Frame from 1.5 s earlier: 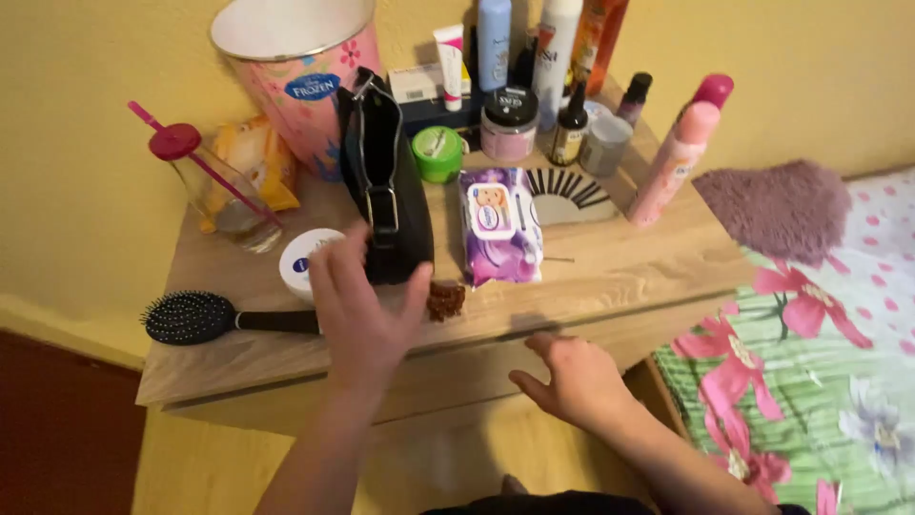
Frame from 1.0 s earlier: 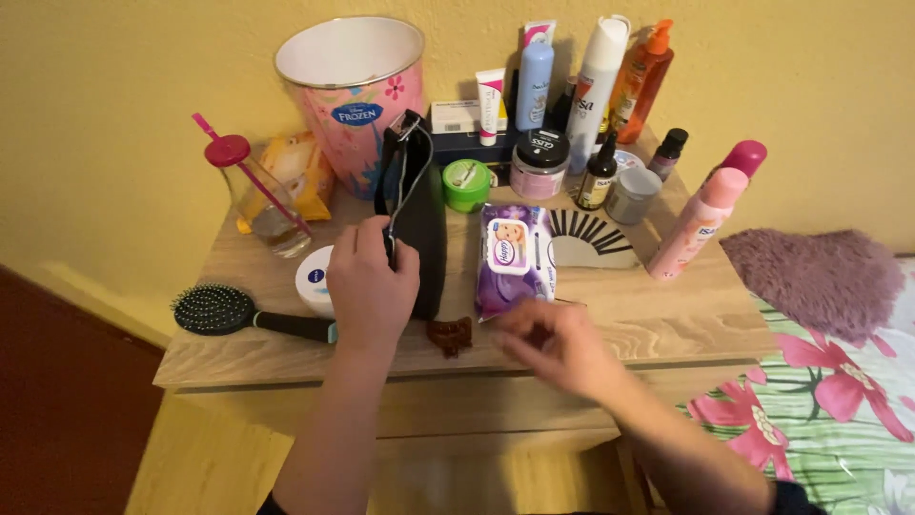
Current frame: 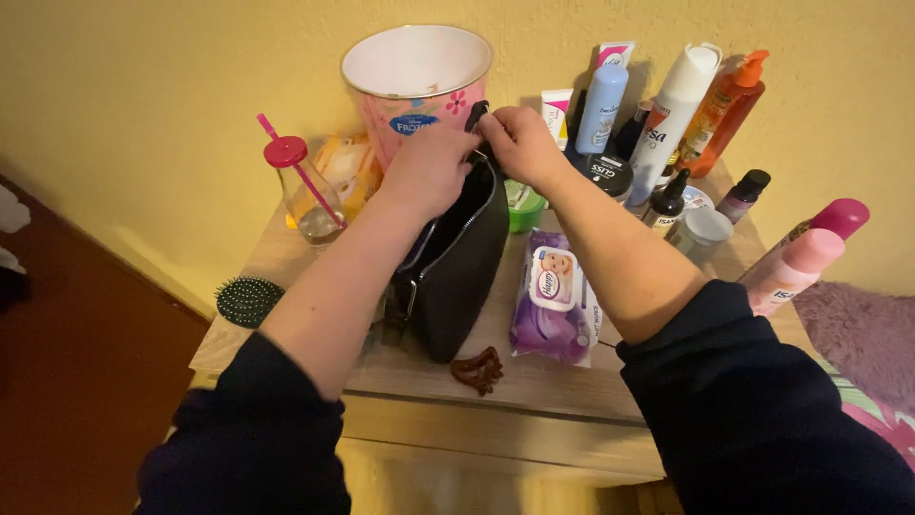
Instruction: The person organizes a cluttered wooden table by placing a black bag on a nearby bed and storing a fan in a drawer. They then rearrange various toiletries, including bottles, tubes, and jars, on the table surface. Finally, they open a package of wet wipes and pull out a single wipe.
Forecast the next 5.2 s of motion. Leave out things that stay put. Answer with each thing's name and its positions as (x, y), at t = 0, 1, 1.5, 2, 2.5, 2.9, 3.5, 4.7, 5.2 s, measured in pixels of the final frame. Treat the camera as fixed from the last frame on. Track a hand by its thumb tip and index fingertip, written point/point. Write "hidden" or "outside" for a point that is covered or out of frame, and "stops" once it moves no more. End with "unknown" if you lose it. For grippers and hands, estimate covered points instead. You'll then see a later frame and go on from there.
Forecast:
black handbag: (457, 257) (453, 257) (457, 258) (463, 247) (466, 218) (406, 219) (312, 267) outside outside
purple wet wipes pack: (555, 296) (555, 296) (555, 296) (555, 296) (555, 296) (555, 296) (555, 296) (555, 296) (536, 281)
left hand: (466, 164)/(479, 154) (437, 150)/(445, 149) (473, 155)/(478, 159) (426, 198)/(398, 226) (397, 179)/(400, 191) (385, 221)/(360, 87) (291, 213)/(268, 204) (643, 363)/(645, 344) (578, 337)/(590, 315)
right hand: (484, 115)/(481, 134) (472, 158)/(470, 132) (489, 149)/(505, 128) (494, 138)/(504, 113) outside/(533, 23) outside (436, 113)/(431, 51) outside outside

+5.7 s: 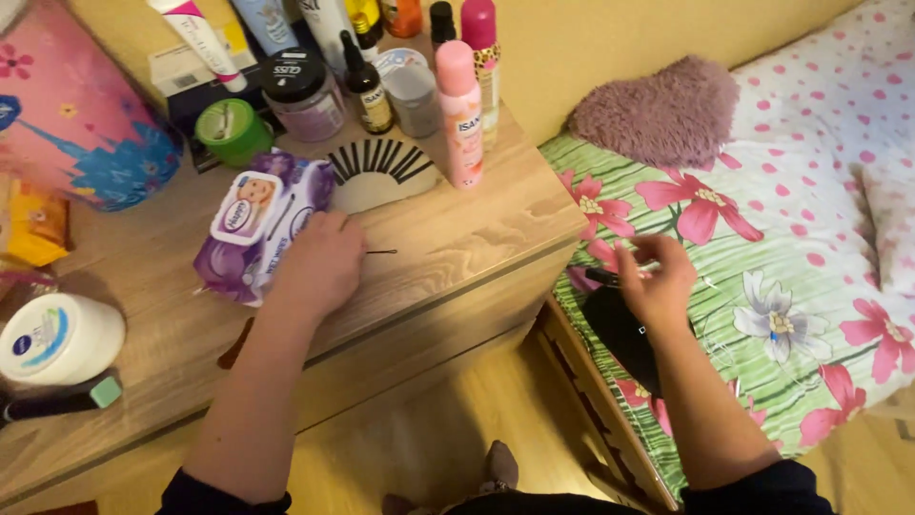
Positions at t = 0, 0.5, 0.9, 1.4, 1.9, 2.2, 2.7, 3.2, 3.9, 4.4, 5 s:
purple wet wipes pack: (265, 226) (167, 215) stops
fan-shaped card of bobby pins: (380, 173) (380, 173) (380, 173) (380, 173) (380, 173) (396, 170) (401, 207) (350, 200) (341, 205) (343, 206) (374, 192)
single black bobby pin: (380, 252) (367, 253) (373, 253) (360, 282) (358, 286) (396, 230) (460, 203) (413, 203) (408, 204) (391, 211) (395, 187)
left hand: (364, 246)/(356, 242) (305, 255)/(312, 248) (352, 257)/(357, 259) (380, 319)/(355, 298) (358, 289)/(365, 291) (364, 197)/(361, 170) (363, 205)/(367, 147) (285, 188)/(296, 140) (263, 190)/(275, 147) (273, 192)/(281, 149) (303, 181)/(300, 136)
right hand: (618, 248)/(632, 242) (383, 259)/(385, 250) (384, 263)/(390, 243) (366, 284)/(376, 283) (356, 299)/(355, 291) (410, 237)/(416, 232) (478, 208)/(481, 198) (435, 197)/(430, 195) (431, 199)/(426, 196) (410, 204)/(407, 202) (418, 177)/(414, 158)

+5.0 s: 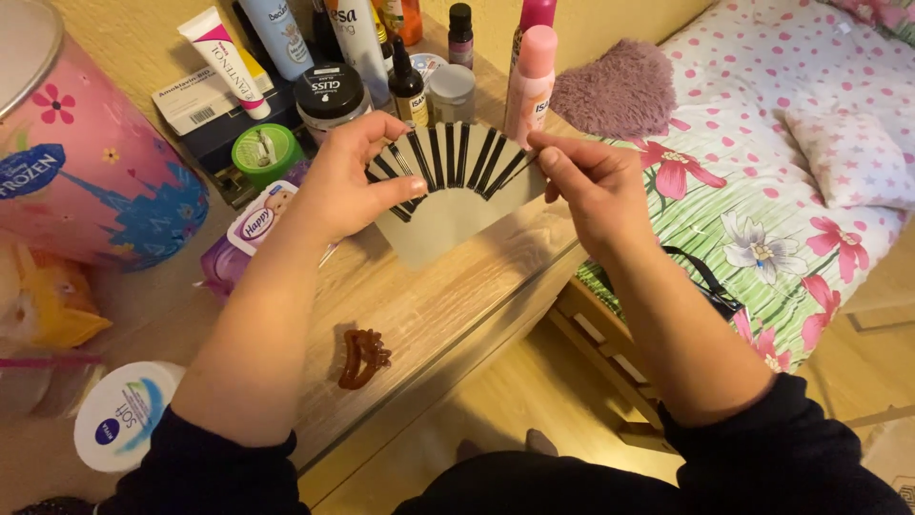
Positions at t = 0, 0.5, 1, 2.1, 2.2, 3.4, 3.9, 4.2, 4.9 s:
fan-shaped card of bobby pins: (455, 190) (422, 178) (316, 315) outside outside (492, 465) (410, 504) outside outside
wooden dresser drawer: (415, 386) (415, 386) (403, 442) (509, 503) outside outside stops
left hand: (423, 183)/(413, 138) (381, 180)/(356, 137) (269, 350)/(252, 330) outside outside (329, 478)/(329, 475) (374, 479)/(343, 452) outside outside
right hand: (544, 156)/(535, 139) (504, 238)/(505, 236) (488, 377)/(468, 341) (562, 495)/(566, 444) outside/(587, 468) (484, 407)/(510, 416) (418, 445)/(440, 462) (361, 512)/outside outside

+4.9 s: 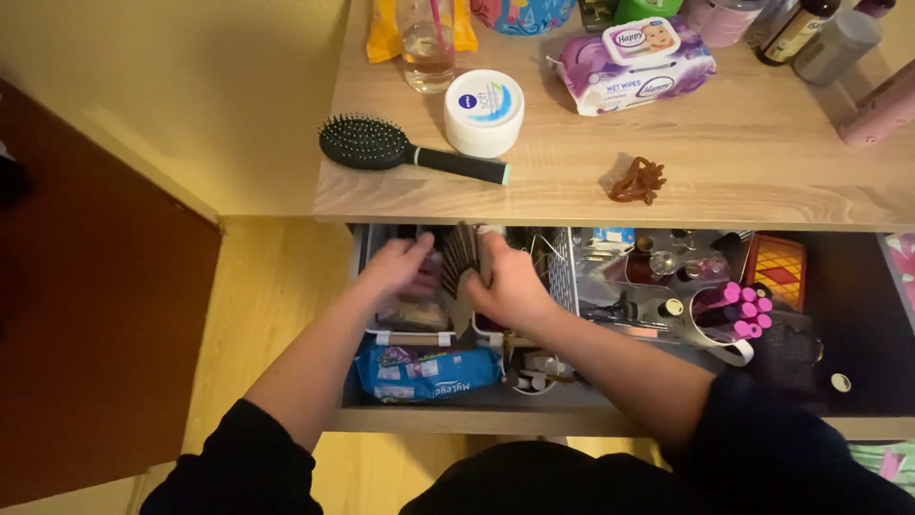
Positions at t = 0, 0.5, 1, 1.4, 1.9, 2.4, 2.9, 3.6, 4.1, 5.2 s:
fan-shaped card of bobby pins: (462, 269) (441, 256) (436, 287) (377, 276) (388, 255) (373, 237) (375, 245) (375, 275) (371, 265) hidden
black hairbrush: (397, 149) (397, 149) (397, 149) (397, 149) (397, 149) (397, 149) (397, 149) (397, 149) (402, 166) (423, 279)
left hand: (430, 233)/(434, 252) (456, 278)/(458, 297) (432, 274)/(405, 262) (368, 253)/(349, 255) (382, 243)/(369, 255) (387, 251)/(374, 256) (382, 263)/(381, 276) (370, 257)/(362, 265) (380, 278)/(371, 283) (479, 451)/(479, 370)
right hand: (466, 274)/(483, 260) (439, 276)/(462, 287) (441, 266)/(446, 270) (401, 312)/(406, 266) (377, 290)/(378, 263) (393, 298)/(376, 243) (469, 234)/(458, 225) (439, 326)/(423, 284) (441, 218)/(455, 195) (520, 363)/(494, 291)

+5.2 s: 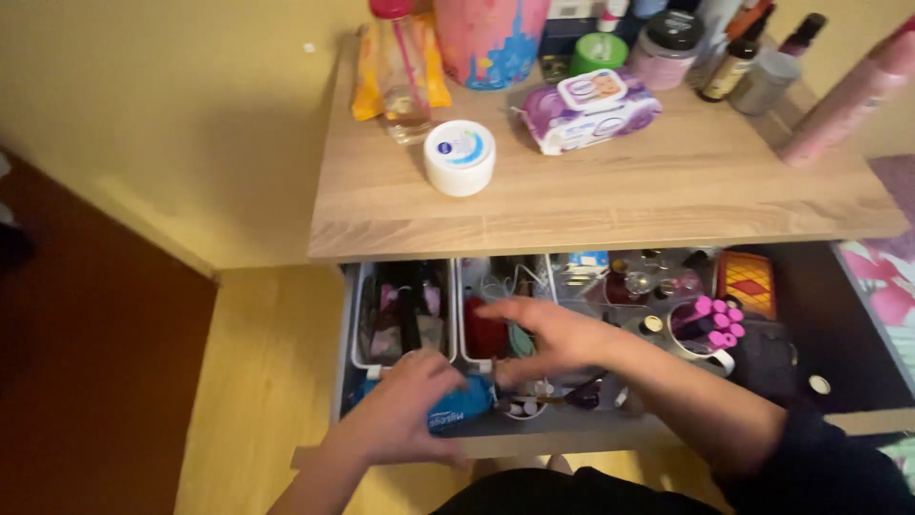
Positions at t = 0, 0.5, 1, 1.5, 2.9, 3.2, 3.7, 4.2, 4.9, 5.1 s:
wooden dresser drawer: (600, 441) (657, 420) (646, 316) (623, 249) hidden hidden hidden hidden (406, 151) (406, 151)
pink Frozen bin: (489, 37) (489, 37) (489, 37) (489, 37) outside outside outside stops
yellow wipes pack: (397, 69) (397, 69) (397, 69) (397, 69) (392, 53) (378, 72) (263, 87) (307, 111) (241, 128) (253, 143)
glass bottle with pink lid and straw: (400, 72) (400, 72) (400, 72) (400, 72) (400, 72) (400, 72) (400, 72) (400, 72) (354, 67) (357, 59)
left hand: (469, 469)/(466, 391) (499, 462)/(556, 351) (503, 351)/(514, 251) (499, 253)/(505, 180) (393, 67)/(355, 86) (350, 94)/(353, 101) (231, 117)/(228, 135) (276, 143)/(265, 165) (204, 179)/(225, 173) (218, 193)/(241, 176)
right hand: (503, 380)/(475, 315) (619, 453)/(667, 333) (598, 347)/(672, 238) (582, 265)/(616, 190) outside outside outside outside (340, 80)/(337, 54) (385, 111)/(378, 53)

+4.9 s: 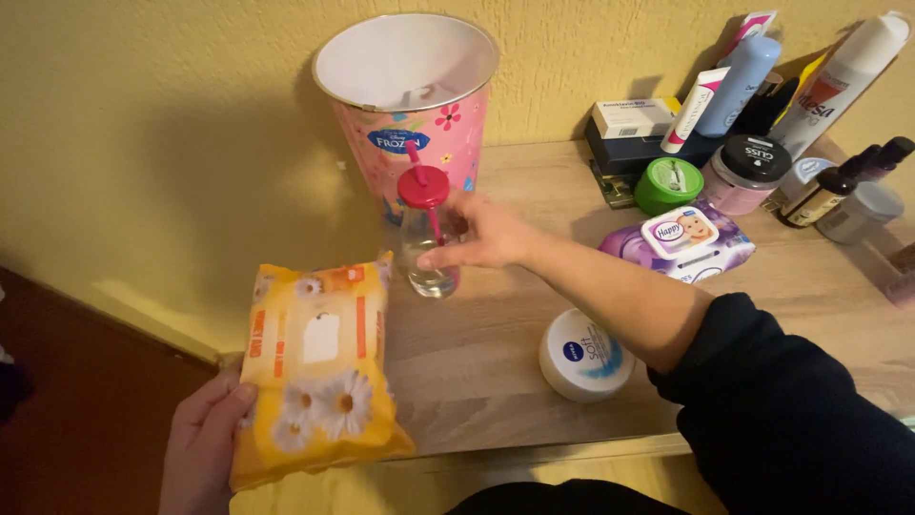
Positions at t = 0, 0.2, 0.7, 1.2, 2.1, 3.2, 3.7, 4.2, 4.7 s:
yellow wipes pack: (320, 369) (334, 390) (455, 392) (576, 318) (668, 258) stops
white Nivea cream jar: (586, 355) (586, 355) (642, 309) (805, 248) (858, 211) (871, 224) (868, 213) (815, 153) (615, 75)
small green jar: (669, 186) (669, 186) (669, 186) (669, 186) (688, 174) (655, 201) stops
pink Gliss jar with black lid: (745, 173) (745, 173) (745, 173) (745, 173) (745, 173) (643, 116) (567, 120) (618, 117) (650, 117)
left hand: (255, 390)/(277, 372) (272, 408)/(295, 370) (382, 380)/(397, 392) (529, 272)/(508, 280) (700, 199)/(663, 161) (696, 122)/(635, 78) (603, 125)/(554, 86) (648, 122)/(619, 66) (641, 106)/(582, 66)
right hand: (421, 264)/(414, 227) (488, 320)/(461, 224) (634, 364)/(621, 270) (776, 282)/(800, 197) (835, 248)/(848, 170) (865, 264)/(841, 189) (856, 253)/(840, 178) (790, 192)/(803, 122) (659, 173)/(653, 128)

